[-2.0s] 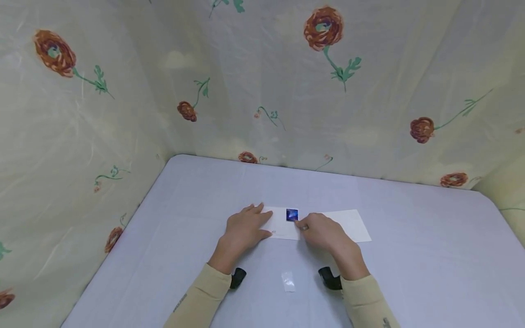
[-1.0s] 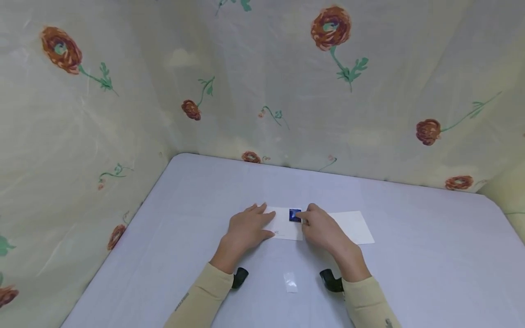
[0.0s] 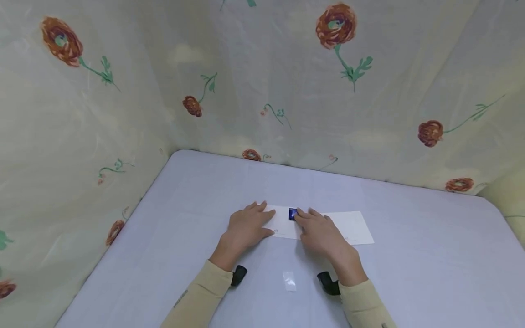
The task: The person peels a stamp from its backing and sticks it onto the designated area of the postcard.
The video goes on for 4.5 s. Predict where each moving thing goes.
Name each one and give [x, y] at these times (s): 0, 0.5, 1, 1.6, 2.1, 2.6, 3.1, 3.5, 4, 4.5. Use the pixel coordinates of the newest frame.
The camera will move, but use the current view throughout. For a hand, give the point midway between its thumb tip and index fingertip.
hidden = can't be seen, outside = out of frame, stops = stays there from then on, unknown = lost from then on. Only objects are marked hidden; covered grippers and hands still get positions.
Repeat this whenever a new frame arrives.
right hand: [307, 219] [307, 220] [305, 220] [304, 220] [297, 217] [295, 218] [295, 219] [296, 223] [299, 223] [301, 222]

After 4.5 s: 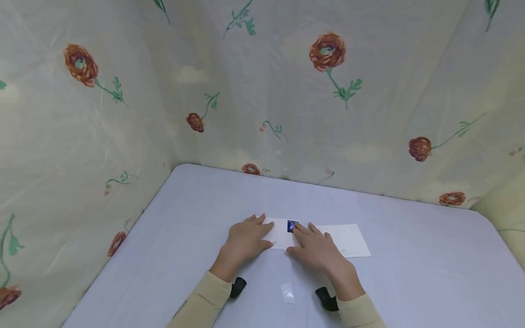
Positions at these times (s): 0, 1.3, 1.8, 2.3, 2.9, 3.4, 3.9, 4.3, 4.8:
right hand: [299, 233] [300, 237] [300, 237] [301, 236] [309, 234] [316, 232] [325, 233] [329, 235] [336, 241]

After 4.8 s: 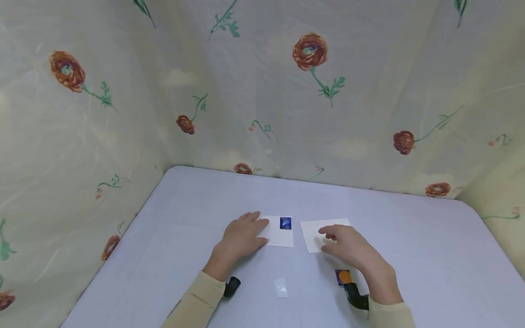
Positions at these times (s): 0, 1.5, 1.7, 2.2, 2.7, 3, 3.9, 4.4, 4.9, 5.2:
orange and purple stamp: [344, 277] [344, 277] [344, 277] [344, 277] [344, 278] [344, 277] [345, 277] [344, 268] [340, 261] [338, 258]
left hand: [276, 226] [283, 230] [284, 230] [284, 230] [285, 231] [285, 231] [286, 232] [289, 231] [291, 231] [294, 232]
right hand: [326, 235] [342, 253] [345, 255] [348, 259] [349, 259] [350, 260] [353, 261] [352, 255] [348, 249] [345, 246]

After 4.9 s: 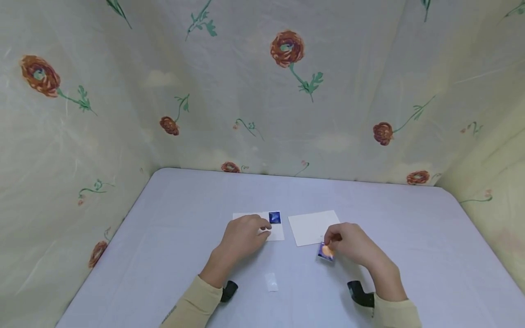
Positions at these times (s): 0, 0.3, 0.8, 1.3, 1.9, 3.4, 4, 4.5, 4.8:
orange and purple stamp: [326, 252] [324, 249] [323, 237] [325, 233] [321, 234] [310, 230] stops
left hand: [279, 226] [282, 227] [289, 226] [301, 228] [313, 229] [313, 224] stops
right hand: [334, 240] [331, 237] [330, 227] [334, 223] [332, 224] [325, 224] [322, 223] [323, 221] [322, 219]

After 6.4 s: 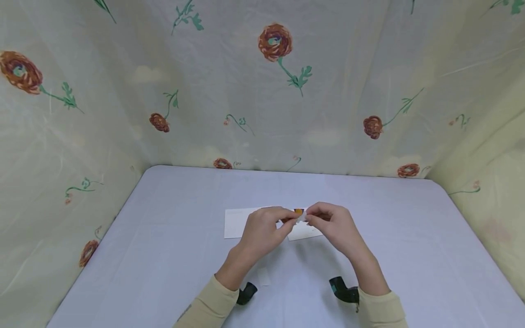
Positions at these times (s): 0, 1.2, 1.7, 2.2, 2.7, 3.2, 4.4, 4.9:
orange and purple stamp: [299, 214] [299, 215] [299, 215] [302, 216] [303, 218] [304, 222] [321, 210] [328, 204]
white stamp backing paper: [304, 218] [317, 226] [313, 265] stops
right hand: [312, 214] [328, 220] [323, 252] [324, 227] [320, 214] [315, 219] [332, 206] [338, 202]

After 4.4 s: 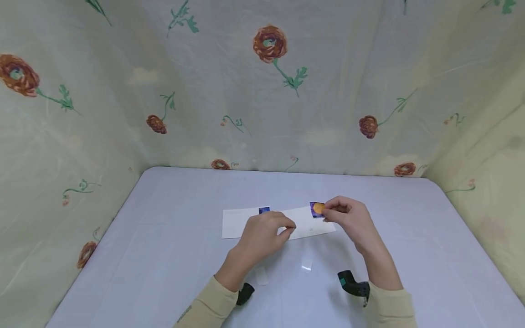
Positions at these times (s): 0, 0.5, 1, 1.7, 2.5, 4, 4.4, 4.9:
orange and purple stamp: [317, 210] [324, 204] [323, 206] [326, 207] [330, 209] [325, 221] stops

